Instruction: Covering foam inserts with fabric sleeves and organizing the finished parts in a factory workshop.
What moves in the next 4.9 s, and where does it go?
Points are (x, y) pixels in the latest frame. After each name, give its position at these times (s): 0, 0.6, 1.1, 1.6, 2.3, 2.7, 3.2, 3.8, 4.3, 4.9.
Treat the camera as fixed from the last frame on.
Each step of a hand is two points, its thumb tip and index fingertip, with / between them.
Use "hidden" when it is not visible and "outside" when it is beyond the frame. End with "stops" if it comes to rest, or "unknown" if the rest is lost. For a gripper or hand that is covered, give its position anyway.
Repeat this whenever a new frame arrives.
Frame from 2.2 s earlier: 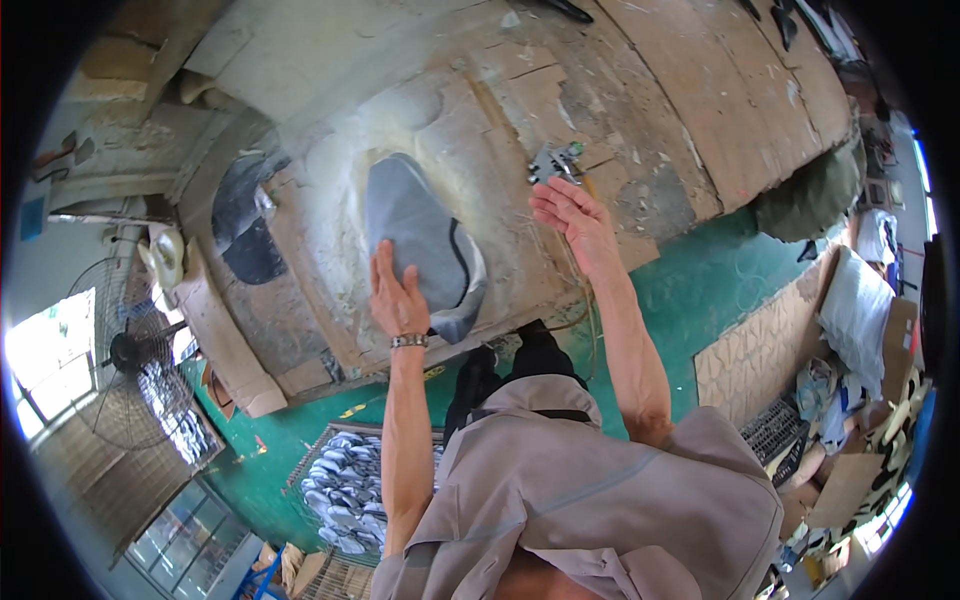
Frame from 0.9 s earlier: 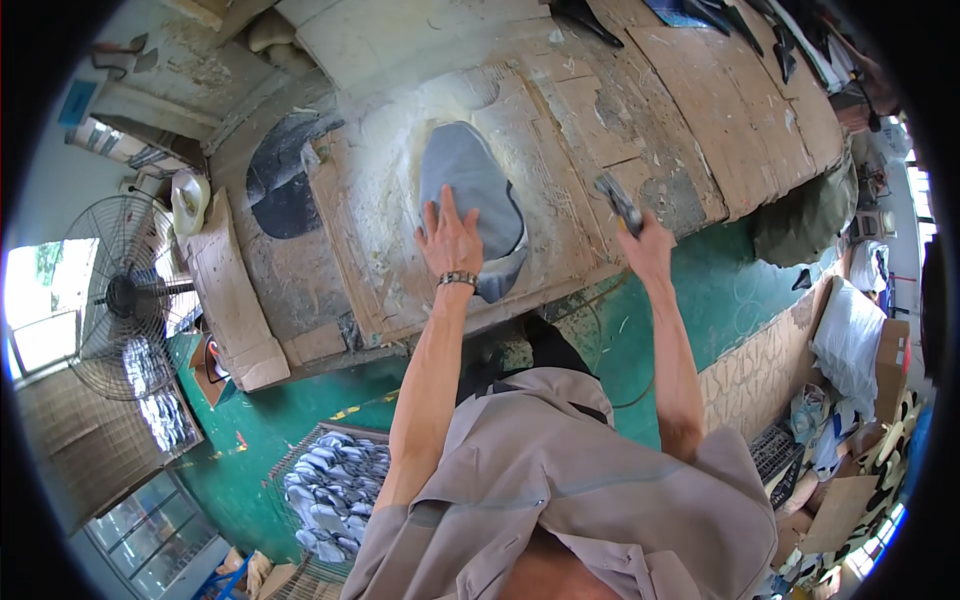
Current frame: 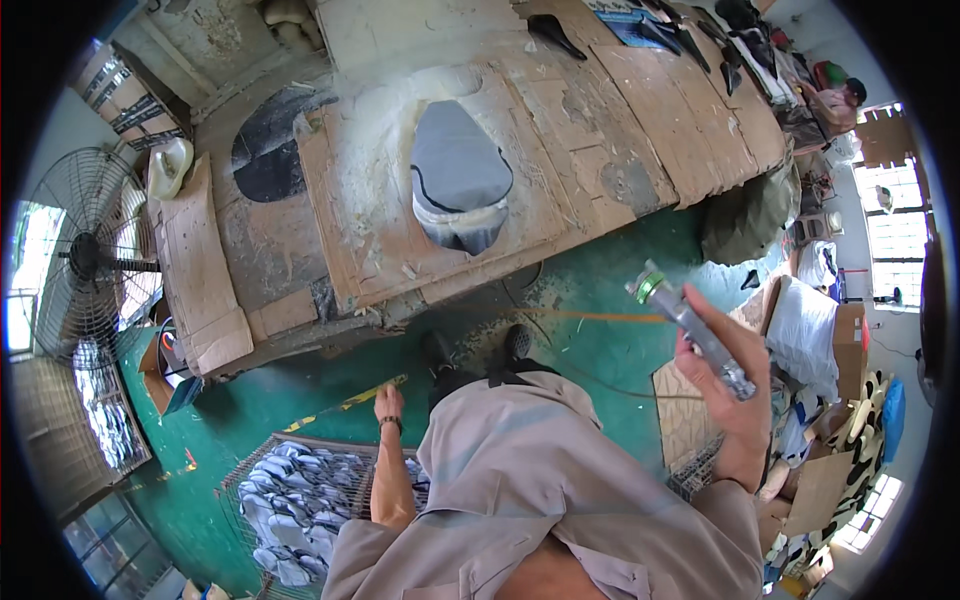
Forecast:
metal spray gun with green collar: (690, 325) (725, 369) (669, 399) (543, 495) (683, 460) (750, 396) (765, 357) (758, 293) (737, 244) (683, 204)
left hand: (401, 383)/(398, 385) (408, 381)/(412, 385) (404, 382)/(408, 387) (398, 371)/(402, 374) (416, 382)/(419, 386) (434, 346)/(432, 344) (442, 191)/(428, 173) (437, 202)/(430, 185) (535, 212)/(488, 180) (543, 223)/(501, 182)
right hand: (679, 358)/(689, 293) (711, 395)/(726, 329) (646, 428)/(690, 354) (542, 505)/(565, 446) (681, 483)/(691, 426) (745, 420)/(747, 375) (760, 384)/(763, 331) (755, 316)/(748, 275) (736, 269)/(729, 216) (688, 232)/(673, 172)

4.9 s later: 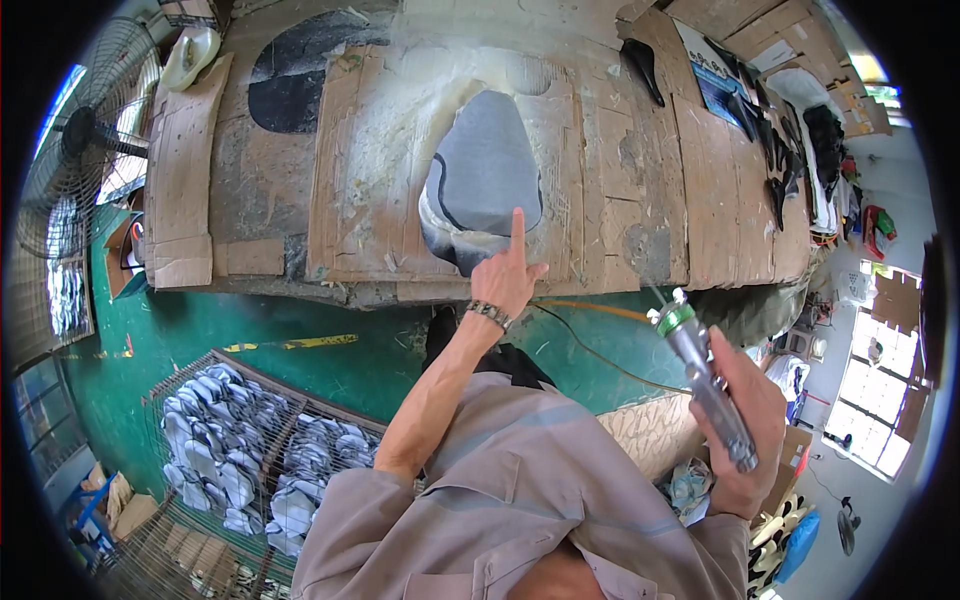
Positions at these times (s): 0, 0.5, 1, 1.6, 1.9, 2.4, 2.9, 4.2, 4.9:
metal spray gun with green collar: (705, 375) (720, 451) (698, 493) (725, 476) (704, 490) (729, 466) (708, 449) (714, 473) (630, 533)
gray fabric cover with black trim: (487, 162) (487, 162) (487, 162) (494, 163) (499, 167) (539, 165) (666, 113) (615, 137) (615, 137)
left hand: (540, 268)/(512, 208) (447, 290)/(433, 272) (395, 273)/(383, 258) (446, 205)/(448, 192) (454, 187)/(455, 178) (548, 120)/(547, 112) (638, 108)/(637, 98) (477, 212)/(470, 176) (390, 293)/(390, 270)
right hand: (694, 405)/(714, 332) (713, 478)/(730, 418) (694, 508)/(708, 465) (718, 495)/(736, 449) (701, 490)/(721, 457) (716, 487)/(740, 438) (693, 467)/(725, 425) (707, 484)/(725, 446) (609, 552)/(655, 499)

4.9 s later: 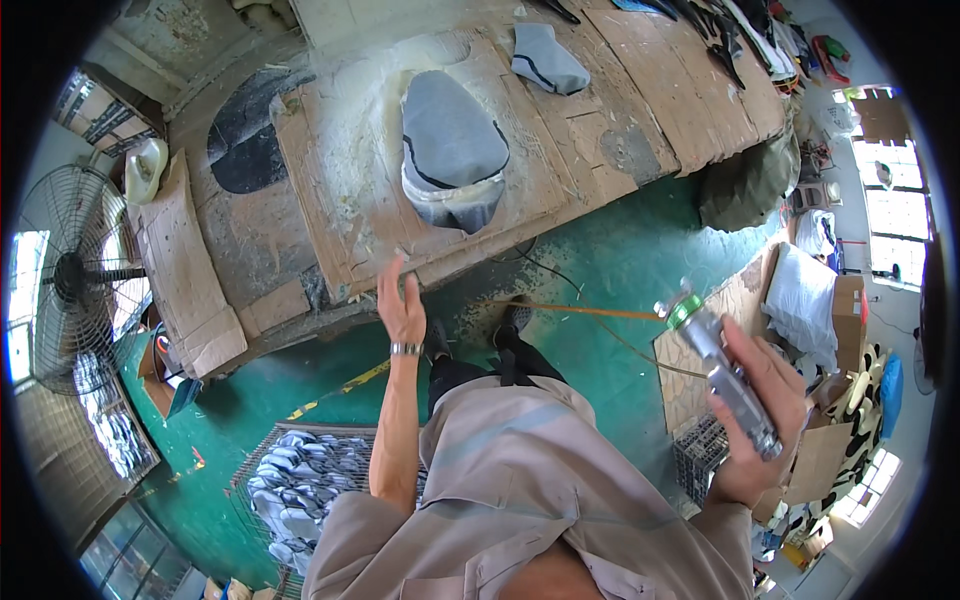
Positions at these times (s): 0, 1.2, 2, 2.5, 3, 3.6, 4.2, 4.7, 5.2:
metal spray gun with green collar: (722, 372) (510, 566) (676, 493) (734, 411) (758, 336) (760, 312) (741, 291) (760, 336) (753, 386)
left hand: (410, 278)/(401, 257) (404, 373)/(407, 371) (391, 331)/(391, 324) (417, 166)/(405, 149) (404, 171)/(395, 153) (354, 193)/(334, 186) (420, 388)/(418, 387) (419, 349)/(419, 348) (404, 283)/(396, 273)
right hand: (711, 401)/(728, 327) (529, 570)/(509, 537) (681, 505)/(695, 454) (727, 427)/(746, 368) (756, 362)/(756, 309) (758, 330)/(756, 272) (740, 313)/(740, 254) (761, 359)/(765, 298) (759, 394)/(749, 355)

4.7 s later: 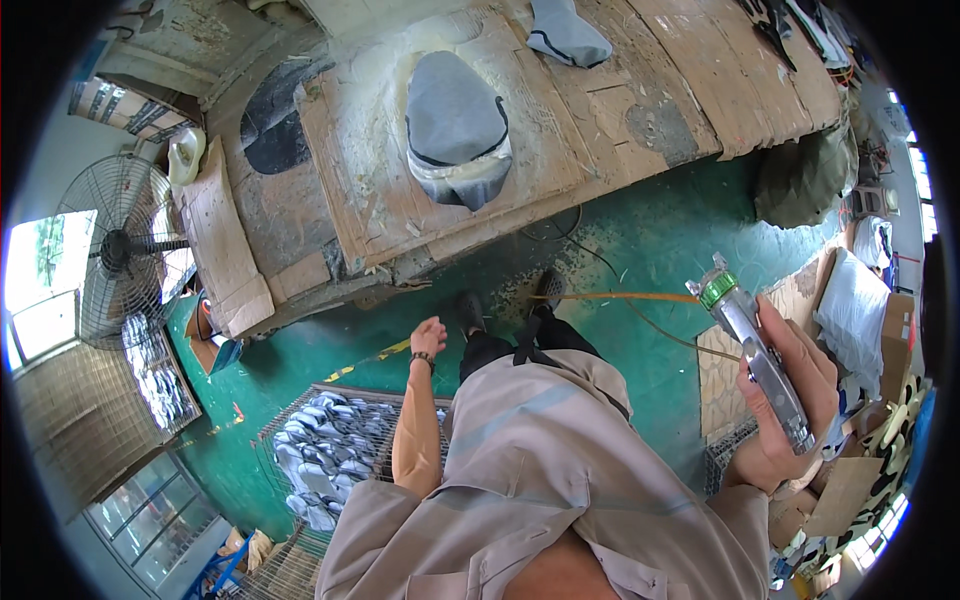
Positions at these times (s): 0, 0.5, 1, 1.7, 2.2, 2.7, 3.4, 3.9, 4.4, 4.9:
metal spray gun with green collar: (751, 352) (734, 417) (769, 381) (785, 345) (777, 287) (671, 214) (488, 211) (450, 190) (453, 192) (472, 185)
gray fabric cover with black trim: (454, 109) (454, 109) (454, 109) (464, 102) (493, 64) (468, 96) (474, 94) (477, 73) (490, 58) outside
black fabric piece: hidden hidden hidden hidden hidden hidden (444, 144) (433, 130) (445, 115) (472, 113)
left hand: (439, 320)/(441, 319) (413, 255)/(408, 245) (426, 154)/(415, 137) (433, 127)/(427, 119) (466, 48)/(457, 42) (442, 126)/(436, 121) (458, 112)/(452, 109) (454, 70)/(450, 62) (474, 31)/(471, 30) outside
right hand: (745, 384)/(767, 302) (741, 429)/(735, 375) (773, 400)/(775, 344) (778, 370)/(787, 303) (778, 317)/(784, 247) (692, 250)/(667, 171) (507, 213)/(475, 165) (464, 194)/(435, 149) (463, 195)/(438, 153) (483, 196)/(459, 148)

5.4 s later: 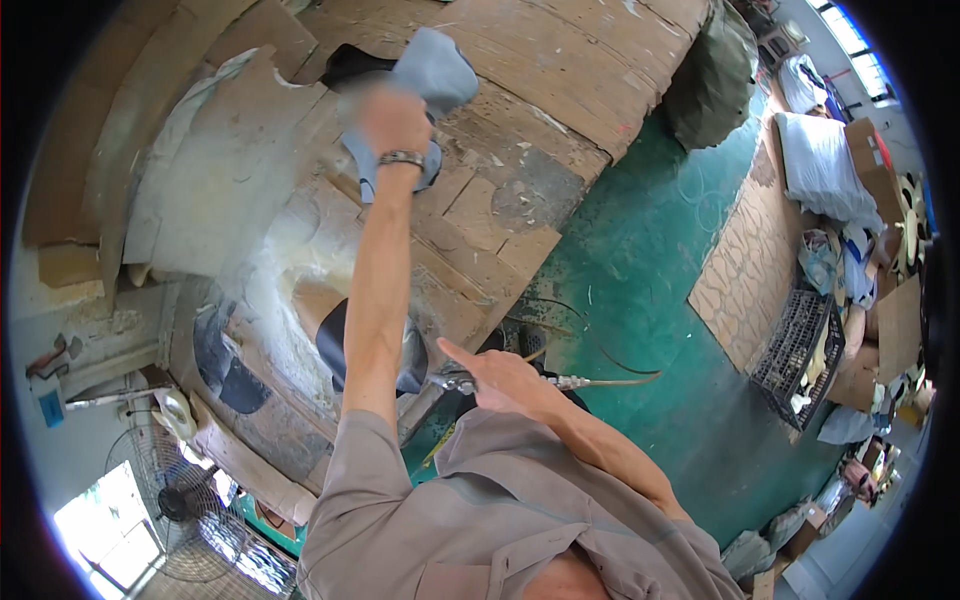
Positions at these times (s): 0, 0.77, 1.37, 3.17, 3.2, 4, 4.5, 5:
metal spray gun with green collar: (468, 382) (526, 415) (546, 488) (285, 400) (286, 403) (260, 528) hidden hidden
gray fabric cover with black trim: (434, 72) (458, 131) (458, 131) hidden hidden hidden hidden hidden
left hand: (423, 103)/(409, 102) (388, 304)/(360, 288) (355, 341)/(329, 327) (460, 555)/(467, 544) (458, 559)/(465, 548) (384, 594)/(388, 585) (375, 598)/(377, 592) outside/(318, 597)
right hand: (486, 387)/(445, 339) (553, 394)/(531, 350) (557, 417)/(530, 387) (276, 362)/(275, 350) (278, 365)/(276, 351) (314, 539)/(312, 533) (305, 554)/(303, 549) (273, 547)/(269, 542)

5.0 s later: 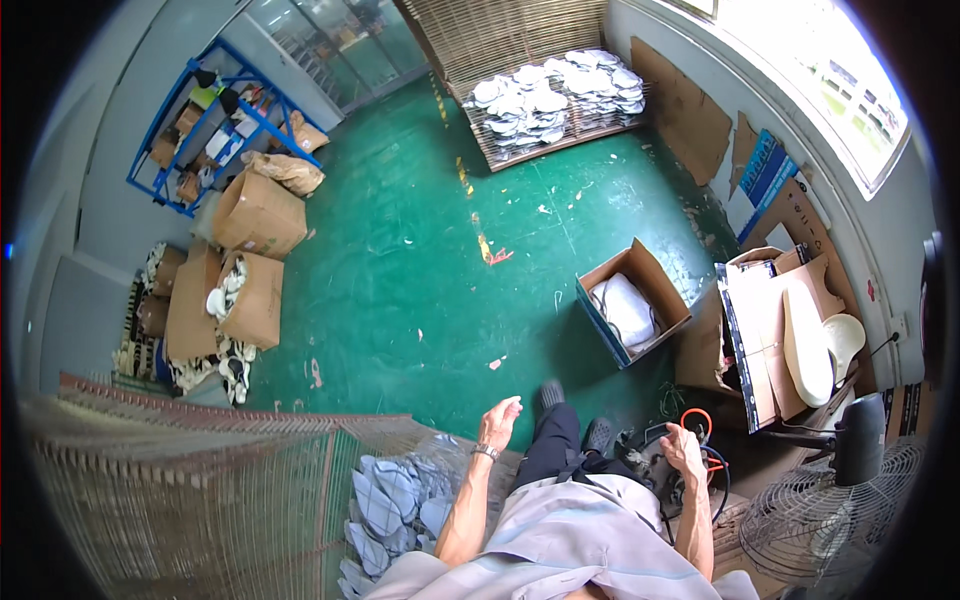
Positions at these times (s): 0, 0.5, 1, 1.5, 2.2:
left hand: (516, 402)/(517, 397) (543, 266)/(545, 271) (549, 259)/(549, 266) (550, 343)/(553, 362) (548, 346)/(552, 361)
right hand: (664, 440)/(670, 425) (636, 400)/(645, 395) (626, 366)/(630, 367) (641, 326)/(646, 329) (635, 321)/(642, 325)

